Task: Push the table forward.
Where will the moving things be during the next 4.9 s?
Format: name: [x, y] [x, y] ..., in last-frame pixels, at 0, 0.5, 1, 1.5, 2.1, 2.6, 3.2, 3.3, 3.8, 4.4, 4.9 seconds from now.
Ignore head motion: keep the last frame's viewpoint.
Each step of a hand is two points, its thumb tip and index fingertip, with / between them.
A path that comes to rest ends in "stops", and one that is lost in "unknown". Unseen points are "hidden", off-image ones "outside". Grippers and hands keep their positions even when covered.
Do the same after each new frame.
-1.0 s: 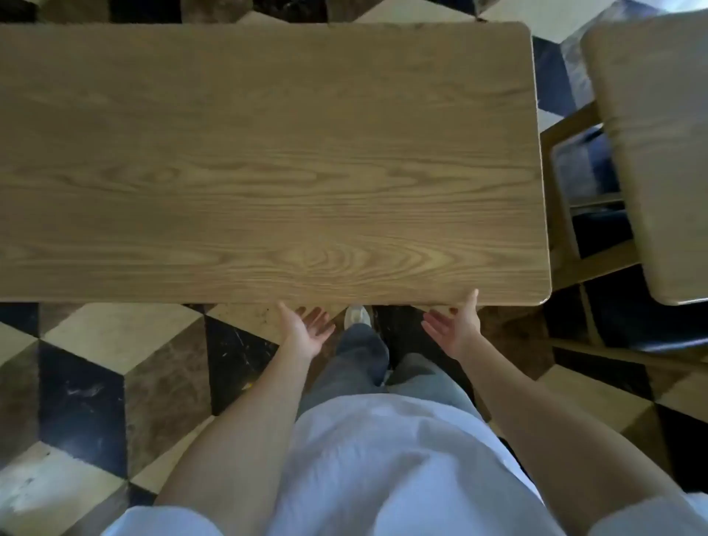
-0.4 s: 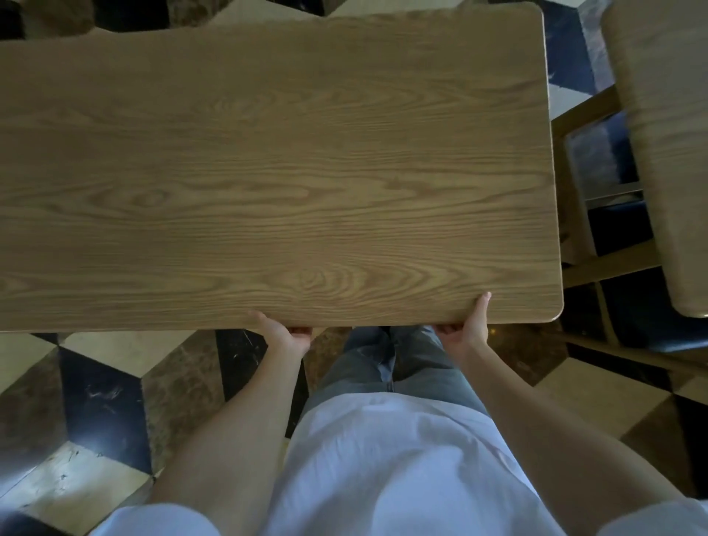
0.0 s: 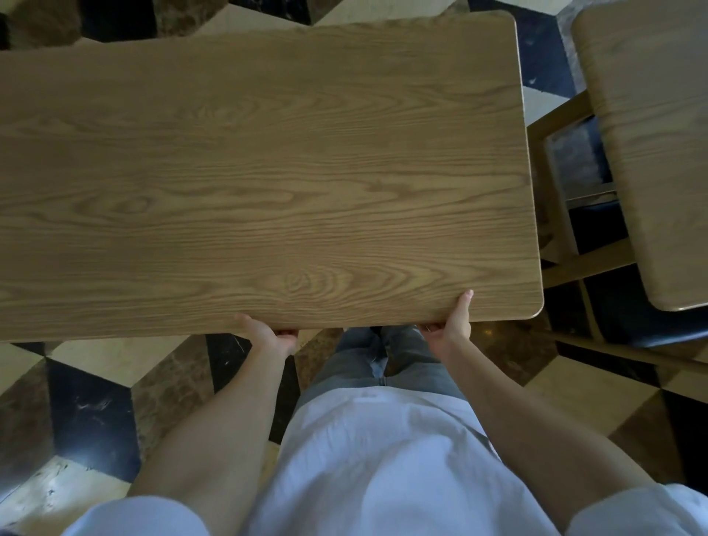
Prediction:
long wooden table: [243, 182] [245, 182] [259, 186] [281, 193] [299, 203] [306, 210] [305, 211] [305, 211] [305, 211] [349, 198] [345, 196]
left hand: [244, 306]/[272, 315] [247, 305]/[269, 313] [260, 313]/[284, 317] [286, 317]/[303, 327] [305, 326]/[321, 329] [318, 329]/[329, 337] [329, 336]/[346, 345] [333, 334]/[351, 343] [363, 332]/[384, 336] [433, 318]/[440, 320] [417, 319]/[421, 330]
right hand: [464, 286]/[448, 308] [465, 287]/[450, 309] [481, 285]/[463, 305] [504, 283]/[487, 305] [523, 288]/[504, 309] [532, 294]/[511, 314] [527, 306]/[507, 323] [530, 315]/[507, 332] [582, 310]/[552, 329] [598, 286]/[572, 302] [591, 285]/[570, 304]

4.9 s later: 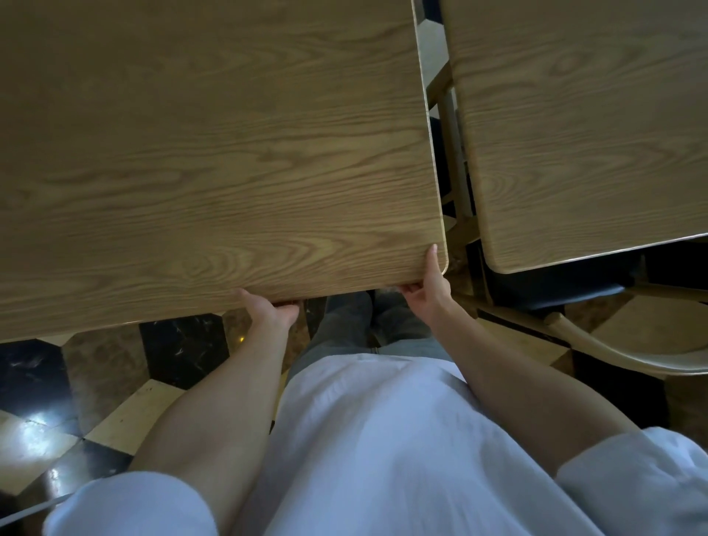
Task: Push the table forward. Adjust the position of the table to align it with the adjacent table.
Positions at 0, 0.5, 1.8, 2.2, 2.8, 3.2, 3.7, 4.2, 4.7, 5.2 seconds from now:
long wooden table: [166, 149] [160, 149] [206, 147] [196, 160] [190, 159] [193, 166] [201, 173] [199, 174] [190, 172] [189, 167]
left hand: [243, 280]/[267, 291] [241, 280]/[269, 287] [279, 284]/[303, 293] [206, 297]/[231, 305] [204, 303]/[222, 311] [205, 310]/[224, 316] [217, 316]/[230, 326] [211, 313]/[230, 320] [205, 305]/[231, 316] [202, 299]/[231, 308]
right hand: [425, 248]/[419, 266] [428, 246]/[421, 267] [463, 243]/[454, 263] [427, 249]/[423, 266] [420, 248]/[421, 270] [420, 259]/[421, 278] [428, 257]/[427, 277] [425, 257]/[427, 276] [428, 254]/[428, 276] [426, 250]/[424, 270]

